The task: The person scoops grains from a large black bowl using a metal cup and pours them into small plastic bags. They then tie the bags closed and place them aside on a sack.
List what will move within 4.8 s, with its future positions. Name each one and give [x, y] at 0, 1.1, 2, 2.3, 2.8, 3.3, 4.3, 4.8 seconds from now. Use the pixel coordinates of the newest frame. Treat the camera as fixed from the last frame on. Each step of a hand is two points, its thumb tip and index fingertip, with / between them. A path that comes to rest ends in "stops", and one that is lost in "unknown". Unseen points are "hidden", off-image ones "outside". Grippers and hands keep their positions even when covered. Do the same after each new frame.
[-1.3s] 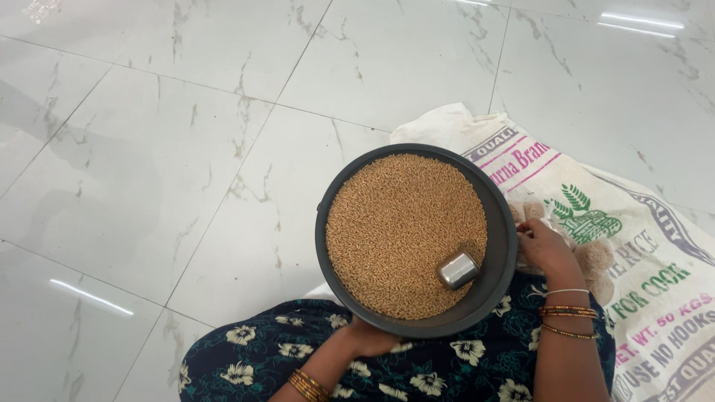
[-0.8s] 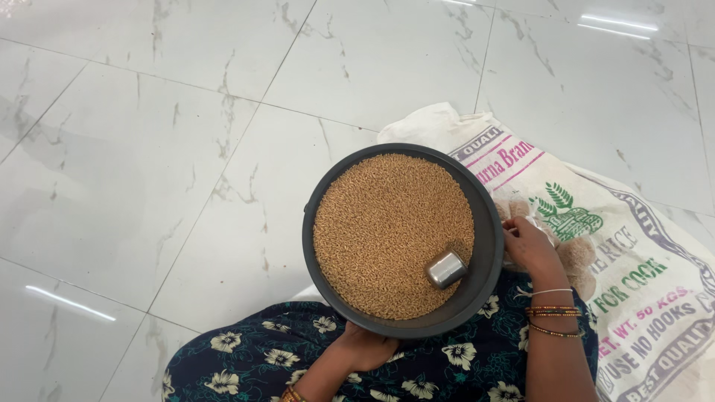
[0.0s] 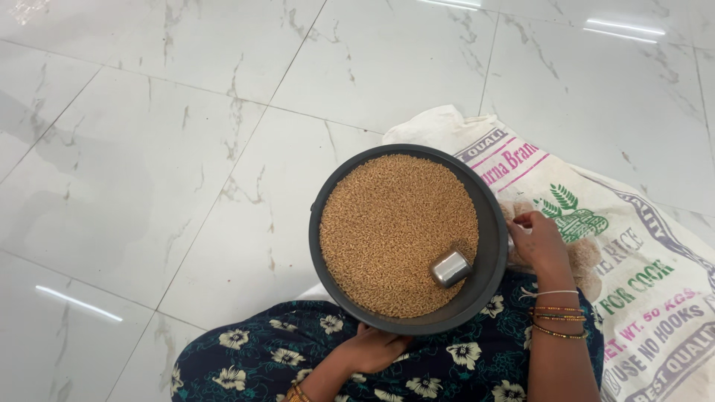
empty clear plastic bag: hidden [437, 332] [420, 244] [429, 249] [428, 248] [413, 227] [396, 229] [376, 221]
left hand: [405, 340]/[410, 340] [352, 366]/[404, 303] [392, 258]/[390, 255] [394, 268]/[389, 265] [403, 257]/[408, 237] [382, 244]/[388, 220] [374, 261]/[386, 241] [372, 266]/[373, 234]
right hand: [509, 221]/[518, 219] [465, 333]/[406, 307] [439, 233]/[437, 223] [454, 221]/[451, 211] [458, 221]/[457, 219] [473, 218]/[476, 211] [420, 250]/[409, 240] [467, 277]/[453, 278]

